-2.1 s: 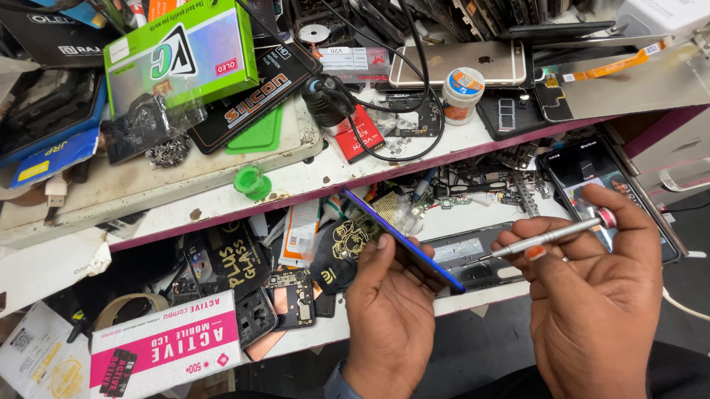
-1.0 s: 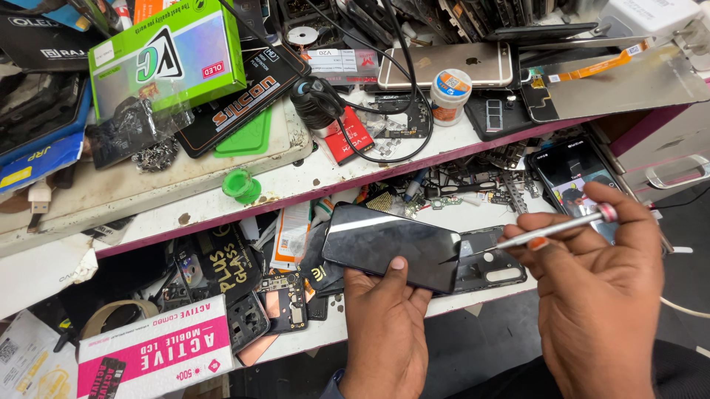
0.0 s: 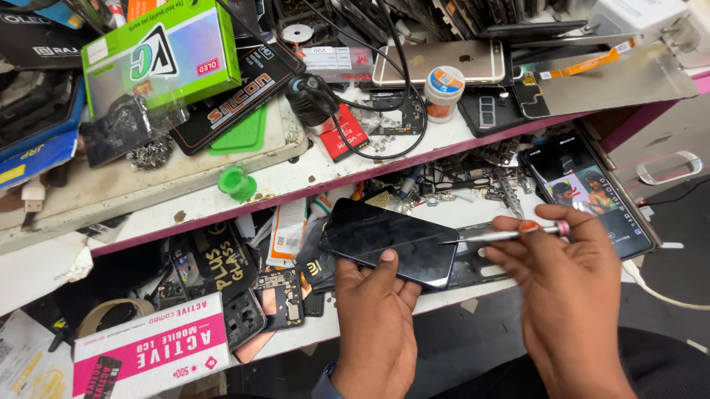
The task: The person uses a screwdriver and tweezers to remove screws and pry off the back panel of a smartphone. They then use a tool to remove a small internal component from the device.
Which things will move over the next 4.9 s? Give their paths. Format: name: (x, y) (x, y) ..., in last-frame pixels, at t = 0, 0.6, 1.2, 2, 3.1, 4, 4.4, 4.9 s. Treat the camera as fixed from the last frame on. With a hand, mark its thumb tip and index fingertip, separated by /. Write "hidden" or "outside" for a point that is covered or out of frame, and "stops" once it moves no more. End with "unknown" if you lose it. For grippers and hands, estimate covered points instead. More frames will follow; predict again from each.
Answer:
blue smartphone with back cover removed: (389, 243) (388, 239) (390, 240) (386, 246) (366, 278) (369, 280) (373, 279) (378, 279)
silver precision screwdriver with red cap: (505, 235) (483, 254) (497, 248) (555, 243) (604, 249) (643, 260) (578, 266) (584, 241)
curved metal tweezers: (510, 195) (510, 195) (510, 195) (510, 195) (510, 195) (592, 165) (554, 178) (596, 181)
left hand: (393, 251)/(378, 229) (391, 246)/(373, 225) (389, 248)/(375, 226) (352, 248)/(370, 226) (302, 249)/(363, 221) (314, 246)/(368, 225) (318, 244)/(374, 224) (323, 240)/(382, 227)
right hand: (533, 228)/(542, 211) (506, 235)/(503, 218) (515, 227)/(523, 212) (588, 225)/(605, 199) (585, 214)/(601, 200) (639, 208)/(632, 191) (566, 225)/(554, 211) (556, 210)/(549, 206)

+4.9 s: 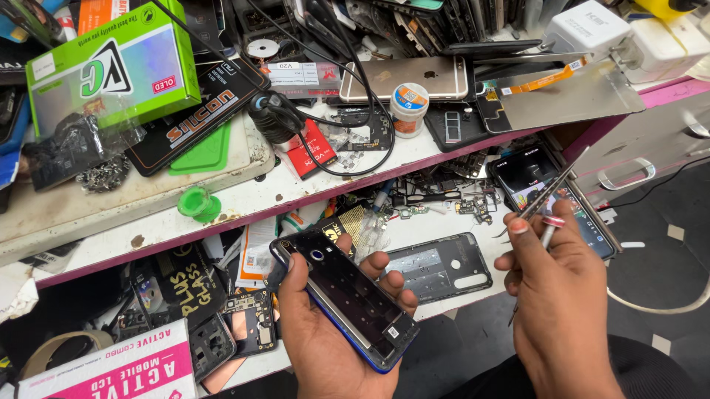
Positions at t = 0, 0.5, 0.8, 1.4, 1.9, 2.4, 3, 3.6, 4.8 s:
blue smartphone with back cover removed: (345, 298) (344, 298) (343, 299) (343, 297) (343, 297) (342, 298) (329, 289) (327, 290) (319, 290)
silver precision screwdriver with red cap: (540, 249) (547, 249) (543, 248) (536, 249) (539, 249) (497, 272) (502, 272) (506, 266) (464, 276)
curved metal tweezers: (546, 194) (555, 195) (552, 197) (544, 199) (551, 201) (506, 203) (504, 233) (509, 227) (449, 246)
left hand: (288, 261)/(348, 243) (287, 261)/(347, 243) (288, 264)/(346, 242) (286, 260)/(347, 242) (287, 259)/(347, 242) (288, 265)/(345, 241) (255, 270)/(329, 242) (255, 271)/(323, 244) (246, 275)/(305, 229)
right hand: (514, 221)/(508, 217) (522, 221)/(522, 225) (518, 220)/(522, 223) (514, 220)/(514, 221) (520, 219)/(516, 223) (472, 237)/(464, 230) (460, 246)/(449, 235) (466, 231)/(453, 217) (420, 271)/(420, 253)

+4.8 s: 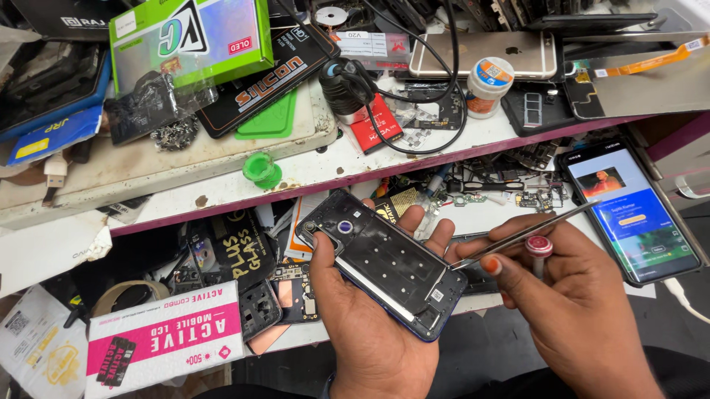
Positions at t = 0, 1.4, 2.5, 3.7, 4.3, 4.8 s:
silver precision screwdriver with red cap: (538, 269) (543, 271) (539, 247) (683, 210) (700, 212) (674, 213)
curved metal tweezers: (524, 235) (530, 242) (551, 215) (694, 175) outside (692, 173)
left hand: (312, 239)/(370, 200) (315, 234)/(393, 212) (315, 231)/(377, 204) (314, 224)/(372, 198) (304, 224)/(362, 193) (304, 225)/(363, 195)
right hand: (487, 258)/(488, 239) (492, 261)/(497, 246) (510, 238)/(512, 228) (699, 168)/(684, 179) outside/(702, 195) (692, 170)/(670, 177)

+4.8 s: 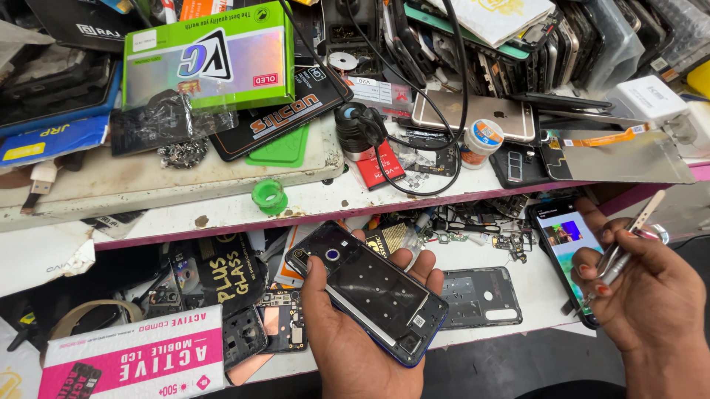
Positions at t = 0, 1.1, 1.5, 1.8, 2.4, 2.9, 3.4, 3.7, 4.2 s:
blue smartphone with back cover removed: (367, 293) (382, 314) (408, 302) (392, 291) (413, 286) (402, 291) (415, 292) (406, 294) (394, 292)
silver precision screwdriver with red cap: (617, 268) outside (588, 394) (583, 351) (581, 326) (576, 330) (555, 388) (557, 393) hidden
curved metal tweezers: (629, 236) (607, 374) (567, 361) (566, 323) (571, 300) (568, 305) (528, 363) (513, 380) (496, 394)
left hand: (304, 261)/(360, 235) (316, 277)/(386, 258) (348, 267)/(403, 231) (343, 269)/(395, 254) (362, 252)/(411, 221) (357, 264)/(401, 240) (369, 261)/(413, 240) (361, 266)/(409, 251) (350, 264)/(397, 257)
right hand: (629, 233)/(613, 238) (559, 361)/(549, 341) (534, 349)/(530, 341) (532, 318)/(533, 305) (542, 297)/(536, 288) (538, 303)/(536, 292) (499, 363)/(509, 351) (497, 366)/(500, 355) outside/(477, 388)

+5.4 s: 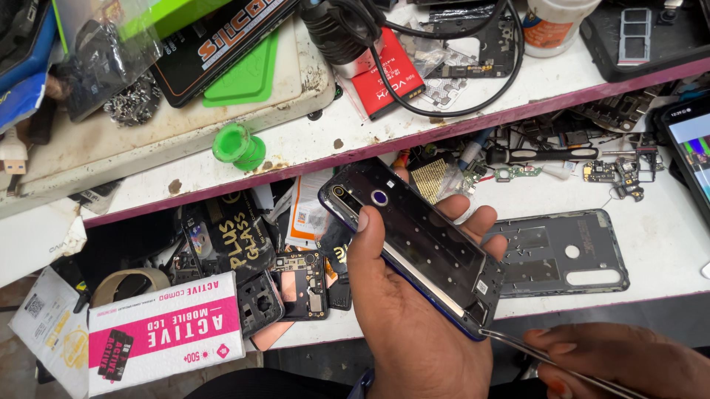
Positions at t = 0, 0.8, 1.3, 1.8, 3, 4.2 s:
blue smartphone with back cover removed: (412, 247) (406, 251) (406, 247) (410, 252) (422, 252) (422, 261)
silver precision screwdriver with red cap: hidden hidden outside outside (683, 363) (665, 361)
curved metal tweezers: (566, 368) (527, 378) (597, 376) (606, 388) (621, 312) (626, 319)
left hand: (364, 220)/(407, 178) (350, 236)/(413, 182) (363, 238)/(416, 189) (356, 230)/(415, 195) (382, 227)/(440, 191) (378, 236)/(436, 204)
right hand: (558, 361)/(562, 339) (521, 397)/(518, 384) (530, 363)/(520, 350) (542, 361)/(539, 341) (577, 304)/(581, 301) (585, 302)/(602, 299)

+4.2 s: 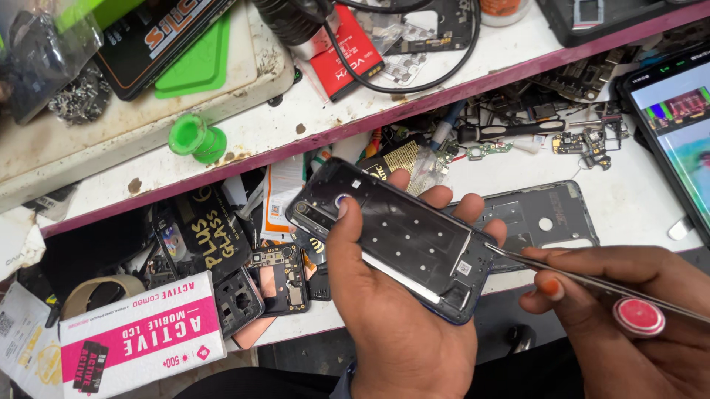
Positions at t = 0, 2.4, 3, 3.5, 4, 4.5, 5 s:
blue smartphone with back cover removed: (392, 239) (387, 253) (403, 251) (396, 240) (400, 243) stops
silver precision screwdriver with red cap: (636, 320) hidden outside outside (691, 149) (662, 151) (661, 127)
curved metal tweezers: (599, 284) hidden (646, 135) stops
left hand: (345, 217)/(405, 181) (341, 226)/(392, 189) (378, 211)/(418, 188) (373, 206)/(410, 178) (381, 205)/(416, 176) stops

